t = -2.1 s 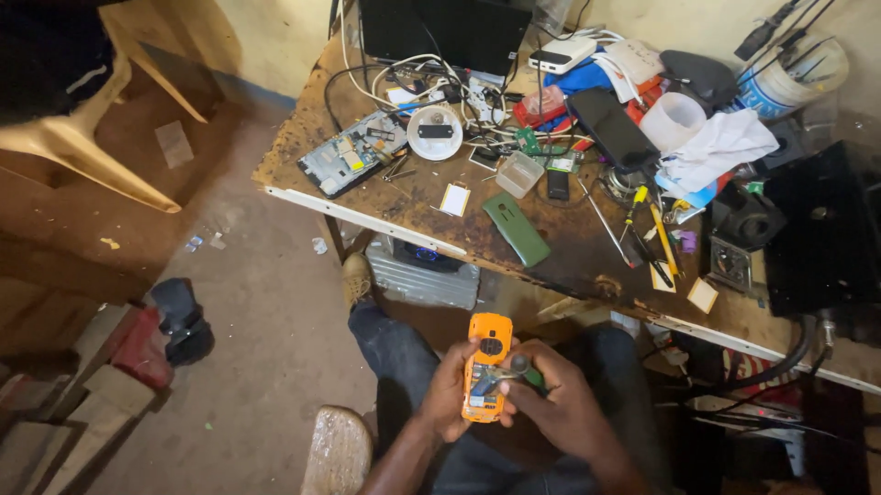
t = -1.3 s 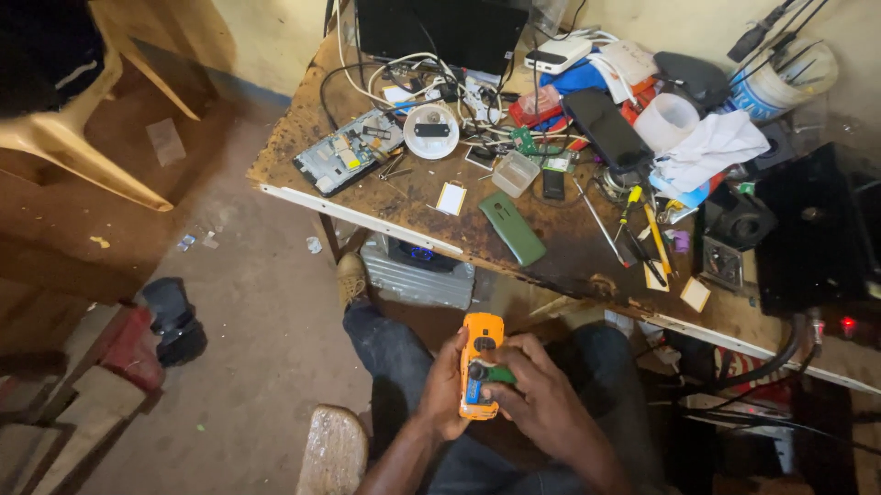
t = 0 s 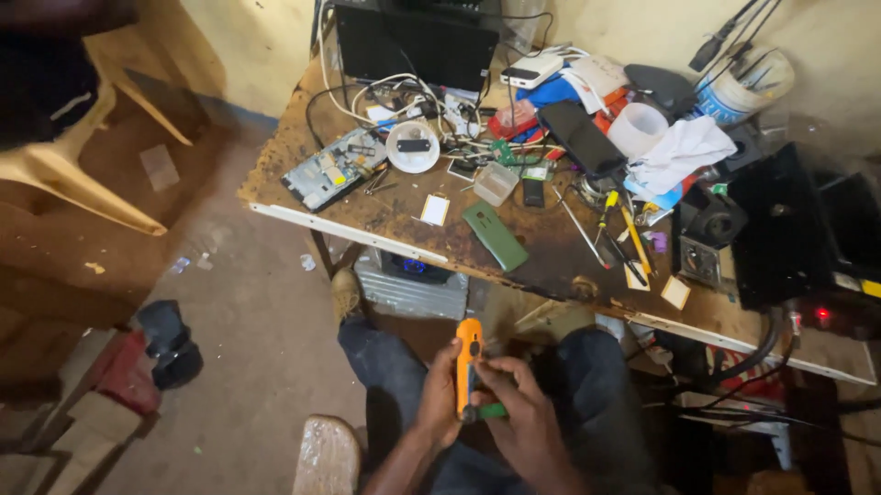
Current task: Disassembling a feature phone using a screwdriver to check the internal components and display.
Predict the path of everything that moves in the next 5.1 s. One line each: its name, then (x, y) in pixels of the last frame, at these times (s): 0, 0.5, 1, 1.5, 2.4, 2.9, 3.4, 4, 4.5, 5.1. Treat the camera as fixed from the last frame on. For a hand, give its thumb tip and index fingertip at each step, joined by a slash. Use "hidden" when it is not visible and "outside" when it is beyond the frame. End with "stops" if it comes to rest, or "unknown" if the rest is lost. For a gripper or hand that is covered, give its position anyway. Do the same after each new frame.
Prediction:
green-handled screwdriver: (491, 411) (520, 384) (518, 382) (521, 380) stops
left hand: (458, 342)/(482, 351) (453, 332)/(470, 328) (449, 337)/(480, 340) stops
right hand: (481, 398)/(474, 364) (489, 390)/(480, 381) (489, 392)/(498, 385) (491, 390)/(498, 387) (495, 393)/(501, 388) stops

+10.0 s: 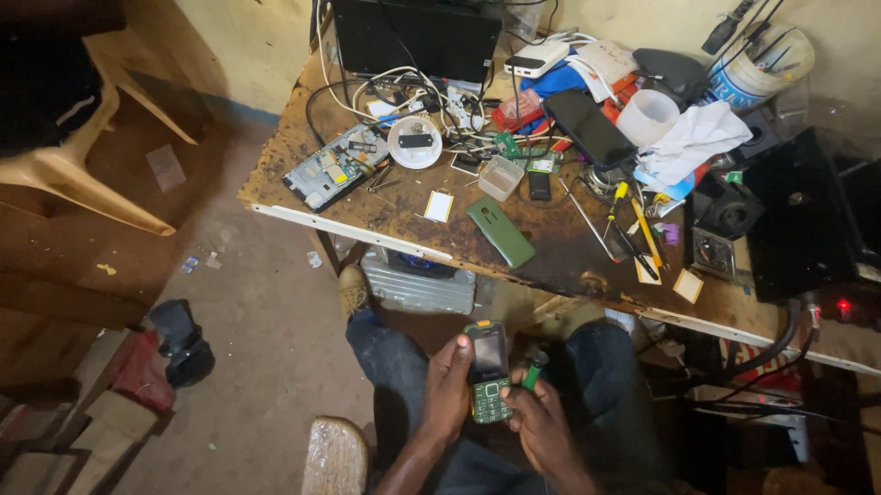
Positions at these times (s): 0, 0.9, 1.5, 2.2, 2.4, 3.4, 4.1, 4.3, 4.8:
orange and green feature phone: (489, 373) (489, 372) (481, 373) (469, 364) stops
green-handled screwdriver: (530, 377) (529, 377) (525, 381) (590, 293) (589, 302) stops
left hand: (464, 340)/(492, 344) (463, 340)/(492, 341) (450, 338)/(493, 334) (433, 331)/(494, 338) stops
right hand: (504, 393)/(513, 386) (505, 392)/(513, 385) (498, 396)/(505, 387) (584, 295)/(584, 276) (581, 302)/(582, 278) stops

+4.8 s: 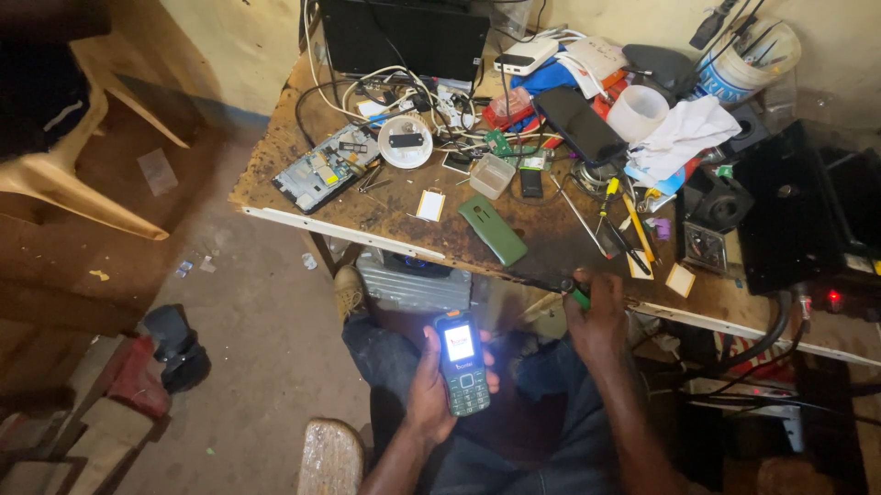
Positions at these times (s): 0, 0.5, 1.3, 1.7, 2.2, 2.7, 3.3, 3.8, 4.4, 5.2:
green-handled screwdriver: (581, 298) (581, 298) (582, 300) (582, 300) (581, 299) (580, 299) (580, 299) (580, 299) (580, 300) (578, 272)

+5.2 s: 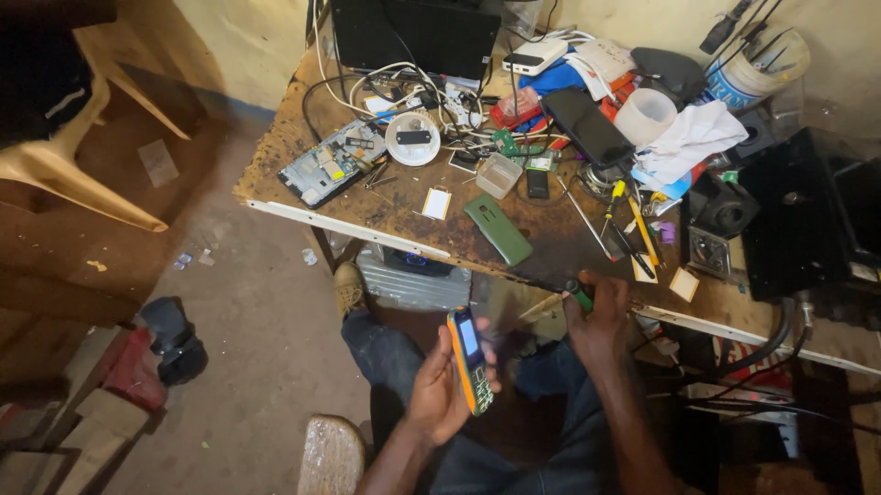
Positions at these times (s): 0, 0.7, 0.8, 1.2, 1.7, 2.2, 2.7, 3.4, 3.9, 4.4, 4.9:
orange and green feature phone: (469, 362) (464, 360) (464, 359) (474, 361) (494, 377) (492, 376) (491, 375) (477, 368) (479, 371) (474, 378) (478, 380)
green-handled screwdriver: (584, 273) (583, 251) (580, 235) stops
left hand: (442, 331)/(489, 324) (430, 324)/(491, 321) (431, 323)/(492, 320) (456, 331)/(487, 323) (485, 353)/(501, 335) (486, 349)/(502, 337) (484, 351)/(501, 334) (445, 337)/(485, 336) (446, 340)/(497, 339) (437, 342)/(499, 344) (442, 345)/(502, 346)
right hand: (568, 297)/(580, 278) (576, 262)/(587, 267) (575, 245)/(590, 245) (487, 361)/(490, 318) (482, 406)/(502, 336) (483, 400)/(503, 339) (482, 400)/(500, 338) (470, 403)/(507, 339) (481, 399)/(483, 362) (473, 422)/(461, 387) (471, 408)/(465, 386)

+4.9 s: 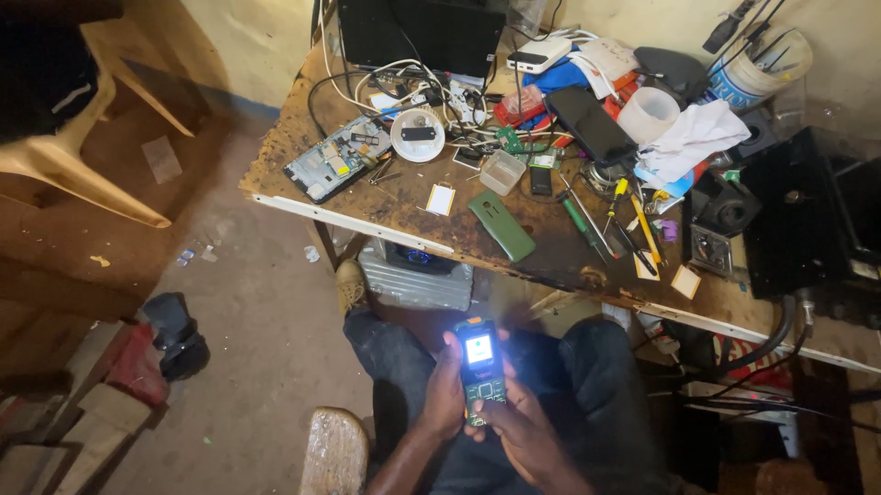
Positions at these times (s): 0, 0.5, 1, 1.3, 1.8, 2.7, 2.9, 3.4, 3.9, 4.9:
orange and green feature phone: (480, 371) (480, 372) (480, 373) (483, 372) (480, 371) (477, 371) (478, 371) (479, 364) (441, 338) (449, 293)
left hand: (445, 335)/(505, 337) (447, 336)/(504, 338) (446, 337)/(504, 338) (449, 339)/(505, 339) (446, 338)/(496, 341) (441, 335)/(490, 334) (444, 336)/(503, 338) (454, 336)/(495, 328) (432, 314)/(448, 304) (445, 267)/(458, 264)
right hand: (474, 399)/(467, 378) (495, 384)/(472, 384) (493, 390)/(471, 382) (474, 406)/(469, 392) (472, 404)/(468, 368) (491, 385)/(464, 368) (496, 384)/(469, 374) (493, 376)/(477, 376) (462, 337)/(470, 354) (468, 124)/(473, 130)

